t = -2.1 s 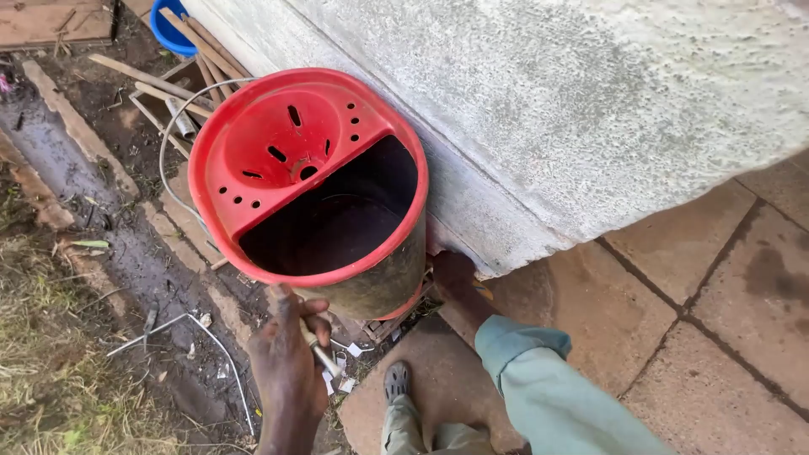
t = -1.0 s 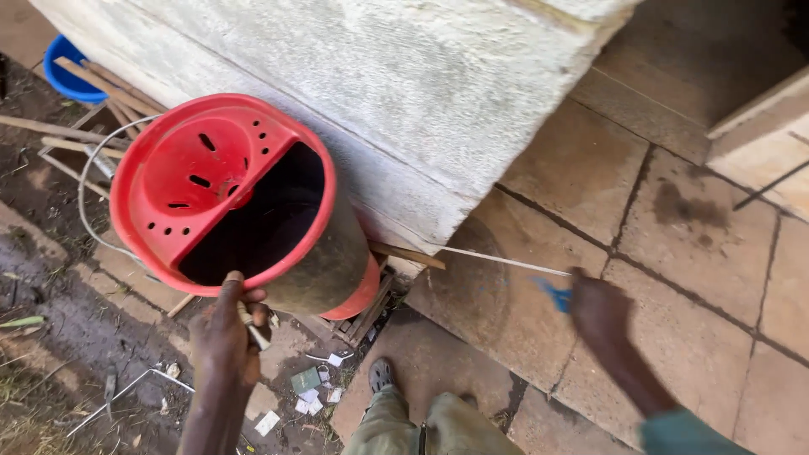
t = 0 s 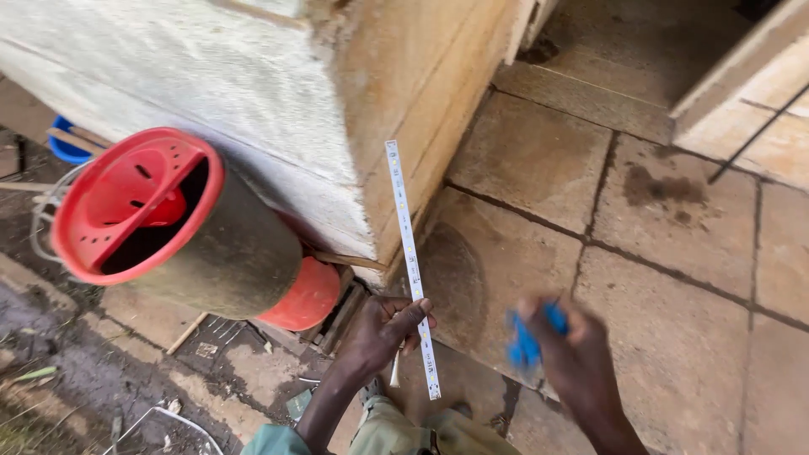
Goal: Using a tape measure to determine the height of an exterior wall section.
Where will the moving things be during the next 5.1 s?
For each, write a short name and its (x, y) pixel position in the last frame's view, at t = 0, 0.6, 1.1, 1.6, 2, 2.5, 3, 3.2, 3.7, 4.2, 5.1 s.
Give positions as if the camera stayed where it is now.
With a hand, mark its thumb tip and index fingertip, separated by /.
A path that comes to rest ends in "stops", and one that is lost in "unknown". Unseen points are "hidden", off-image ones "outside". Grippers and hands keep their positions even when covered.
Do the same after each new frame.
long thin white marked strip: (412, 270) (445, 299) (443, 331) (452, 337) (426, 327) (444, 343) (406, 281) (413, 283) (457, 303) (431, 327) (418, 324)
crumpled blue cloth: (533, 336) (464, 304) (450, 314) (429, 276) (460, 270) (436, 310) (416, 272) (413, 242) (497, 272) (480, 327) (476, 346)
small white-handled screwdriver: (396, 367) (433, 394) (433, 408) (435, 419) (411, 394) (427, 402) (404, 419) (429, 430) (528, 419) (524, 449) outside
left hand: (428, 300)/(434, 330) (465, 330)/(468, 354) (465, 350)/(480, 377) (483, 371)/(489, 397) (446, 336)/(457, 360) (462, 349)/(476, 371) (441, 345)/(451, 366) (454, 348)/(467, 368) (515, 340)/(538, 355) (506, 361)/(528, 378) (502, 375)/(507, 425)
right hand: (522, 302)/(517, 318) (457, 318)/(455, 276) (450, 319)/(429, 299) (433, 270)/(423, 260) (473, 262)/(464, 251) (417, 322)/(423, 310) (402, 272)/(406, 267) (396, 239)/(400, 239) (507, 274)/(483, 269) (478, 328)/(472, 331) (454, 348)/(459, 345)

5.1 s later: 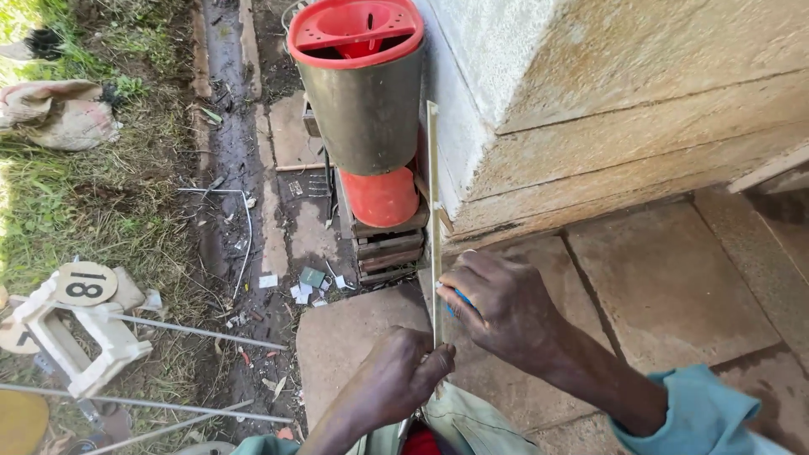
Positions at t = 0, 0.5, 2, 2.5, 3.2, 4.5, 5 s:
long thin white marked strip: (435, 250) (426, 266) (408, 289) (402, 290) (406, 295) (354, 287) (394, 338)
crumpled blue cloth: (458, 300) (477, 265) (434, 266) (440, 242) (450, 227) (385, 306) (426, 354)
small white-handled screwdriver: (401, 423) (391, 434) (381, 417) (384, 411) (383, 408) (355, 366) (322, 344)
left hand: (455, 348)/(423, 382) (447, 360)/(449, 393) (428, 334)/(421, 369) (425, 328)/(428, 361) (429, 332)/(425, 364) (355, 282)/(367, 298) (324, 278)/(343, 269)
right hand: (442, 285)/(447, 287) (458, 251)/(455, 246) (407, 261)/(411, 250) (435, 233)/(429, 220) (446, 208)/(448, 201) (363, 297)/(356, 274) (401, 370)/(394, 356)

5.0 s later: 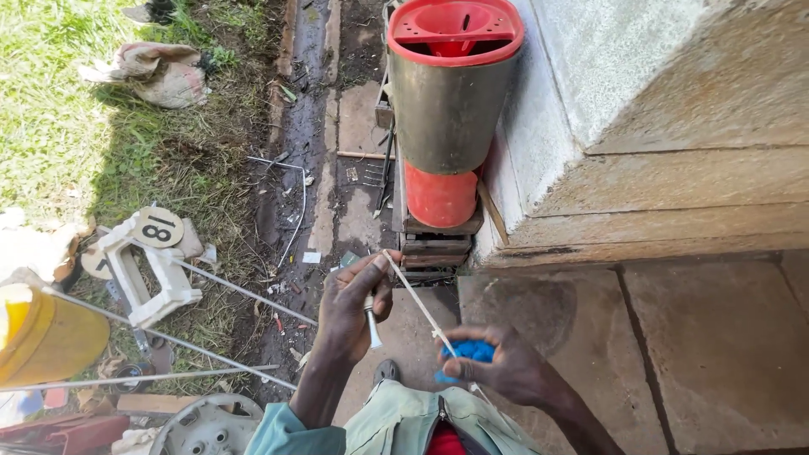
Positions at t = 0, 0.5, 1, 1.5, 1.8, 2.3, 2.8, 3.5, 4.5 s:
long thin white marked strip: (440, 334) (459, 336) (462, 333) (458, 342) (462, 340) (460, 341) (460, 339) (460, 336) (444, 326)
crumpled blue cloth: (468, 356) (484, 352) (483, 349) (482, 365) (486, 365) (487, 367) (489, 359) (490, 355) (471, 342)
small white-handled screwdriver: (372, 324) (359, 338) (353, 352) (374, 352) (376, 346) (379, 335) (375, 344) (357, 343) (383, 342)
left hand: (384, 261)/(403, 257) (375, 266)/(391, 273) (374, 278)/(384, 272) (382, 263)/(395, 287) (390, 273)/(389, 261) (383, 263)/(388, 277) (377, 265)/(383, 261) (363, 264)/(387, 280) (398, 268)/(403, 296)
right hand: (442, 366)/(434, 351) (456, 352)/(443, 336) (461, 344)/(446, 334) (460, 360)/(441, 353) (466, 358)/(444, 352) (466, 361)/(446, 356) (463, 357)/(446, 344) (459, 355)/(455, 332) (435, 342)/(452, 359)

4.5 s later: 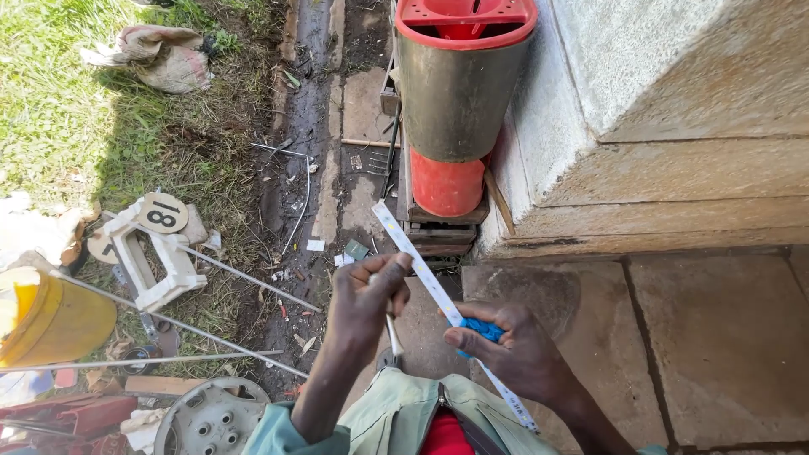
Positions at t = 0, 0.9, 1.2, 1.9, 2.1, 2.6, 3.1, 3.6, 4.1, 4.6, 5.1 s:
long thin white marked strip: (454, 316) (427, 298) (430, 302) (433, 308) (434, 307) (430, 295) (428, 293) (418, 291) (414, 278) (417, 281) (415, 272)
crumpled blue cloth: (480, 332) (453, 308) (452, 315) (456, 313) (461, 307) (463, 304) (468, 339) (463, 340) (461, 337) (464, 347) (460, 346)
small white-handled screwdriver: (392, 331) (406, 335) (413, 349) (406, 338) (397, 355) (406, 345) (406, 341) (404, 363) (408, 366) (410, 368) hidden
left hand: (408, 257)/(412, 286) (414, 258)/(434, 273) (426, 268)/(433, 303) (432, 262)/(441, 286) (423, 293)/(433, 315) (420, 281)/(438, 290) (417, 277)/(436, 287) (425, 300)/(439, 309) (425, 299)/(440, 303) (426, 300)/(440, 307) (412, 313)/(407, 291)
right hand: (444, 332)/(460, 349) (422, 302)/(431, 288) (427, 296)/(440, 312) (430, 299)/(431, 298) (430, 298)/(434, 295) (442, 295)/(437, 269) (441, 332)/(441, 327) (435, 338)/(435, 322) (432, 330)/(427, 324) (441, 326)/(434, 323) (435, 339)/(425, 335)

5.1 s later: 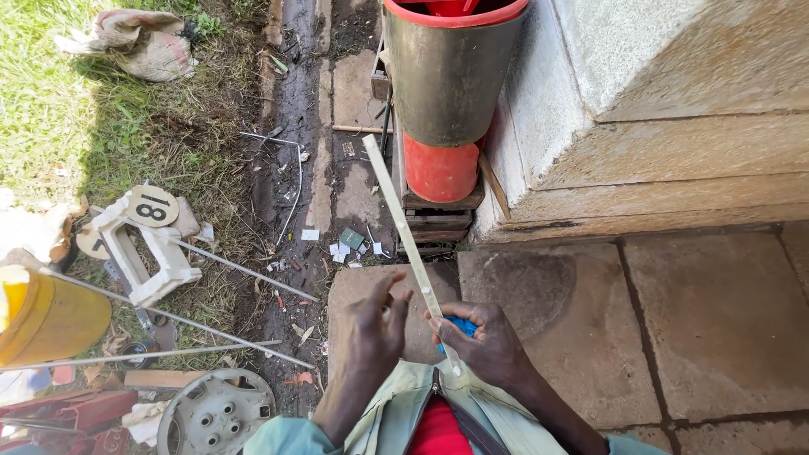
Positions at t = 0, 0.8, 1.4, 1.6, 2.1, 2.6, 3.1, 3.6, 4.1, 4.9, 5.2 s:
long thin white marked strip: (412, 255) (406, 248) (402, 247) (408, 244) (417, 239) (438, 254) (434, 276) (470, 298) (422, 307) (402, 212) (434, 265)
crumpled blue cloth: (459, 329) (453, 330) (466, 362) (473, 352) (458, 309) (473, 335) (460, 360) (491, 229) (477, 248) (466, 311) (475, 334)
small white-handled screwdriver: hidden hidden (395, 344) (400, 349) (419, 340) (414, 343) (405, 310) (434, 346) (414, 323) (388, 290) (406, 306)
left hand: (410, 297)/(405, 275) (420, 297)/(410, 286) (408, 278)/(414, 277) (417, 283)/(426, 299) (432, 272)/(447, 283) (435, 280)/(441, 287) (429, 248)/(446, 259) (470, 283)/(482, 297) (448, 284)/(445, 309) (405, 232)/(409, 248) (428, 274)/(444, 288)
right hand: (434, 322)/(424, 318) (428, 317)/(420, 311) (435, 352)/(434, 360) (443, 346)/(451, 365) (453, 324)/(447, 277) (459, 335)/(455, 316) (456, 357)/(444, 334) (486, 220)/(485, 199) (455, 267)/(464, 246) (450, 311)/(446, 291) (483, 318)/(458, 317)

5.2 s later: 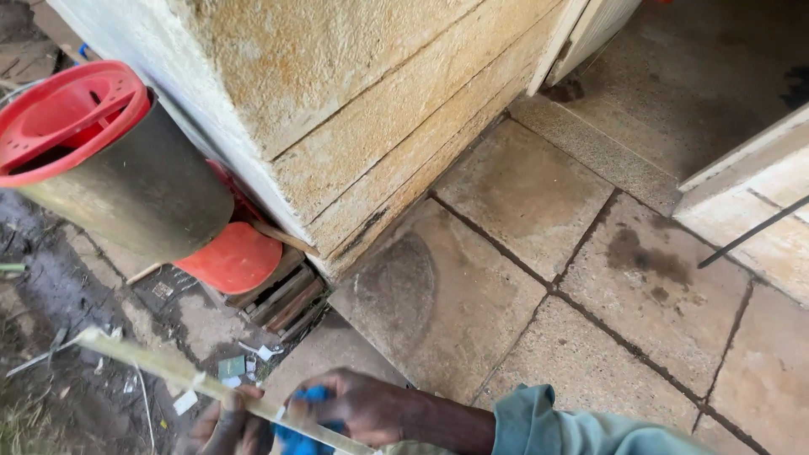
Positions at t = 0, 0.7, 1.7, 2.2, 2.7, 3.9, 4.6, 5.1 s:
long thin white marked strip: (227, 394) (250, 365) (263, 394) (273, 404) (310, 412) (499, 242) (539, 83) (705, 87)
crumpled blue cloth: (305, 422) (371, 412) outside outside outside (528, 299) (640, 246) (724, 205)
small white-handled screwdriver: (236, 451) (301, 445) outside outside outside (479, 306) (600, 183) (739, 43)
left hand: (236, 401)/(268, 394) (273, 371)/(297, 378) (278, 396)/(299, 409) (275, 402)/(298, 408) (313, 404)/(329, 419) (504, 267)/(504, 289) (564, 120)/(554, 140) outside
right hand: (294, 407)/(283, 420) (369, 424)/(352, 414) outside/(331, 450) (345, 446)/(338, 442) outside (528, 295)/(509, 279) unknown

